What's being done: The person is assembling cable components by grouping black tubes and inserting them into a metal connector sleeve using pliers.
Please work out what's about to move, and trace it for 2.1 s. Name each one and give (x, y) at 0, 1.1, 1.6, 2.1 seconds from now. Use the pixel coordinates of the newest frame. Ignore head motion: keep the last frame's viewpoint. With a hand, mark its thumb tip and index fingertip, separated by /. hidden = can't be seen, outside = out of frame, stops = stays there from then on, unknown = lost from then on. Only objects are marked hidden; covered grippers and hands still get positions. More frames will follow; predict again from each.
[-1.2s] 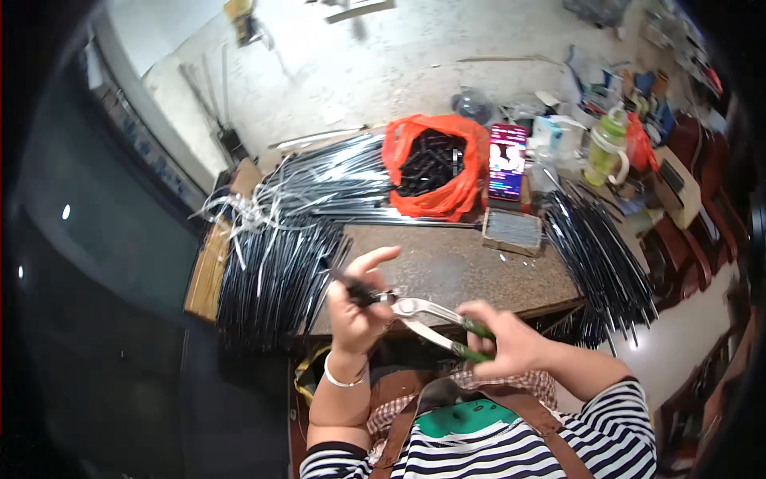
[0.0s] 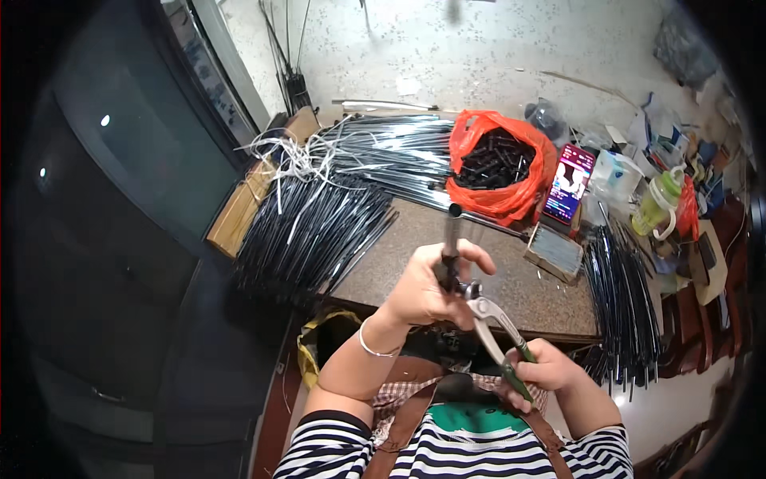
green-handled pliers: (497, 334) (485, 337) (488, 335) (486, 319)
metal shaft with black collar and thin ribs: (449, 266) (430, 279) stops
left hand: (492, 333)/(491, 277) (484, 333)/(473, 294) (488, 319)/(474, 297) (492, 308)/(476, 285)
right hand: (518, 389)/(508, 379) (517, 387)/(485, 352) (510, 375)/(487, 345) (493, 359)/(493, 345)

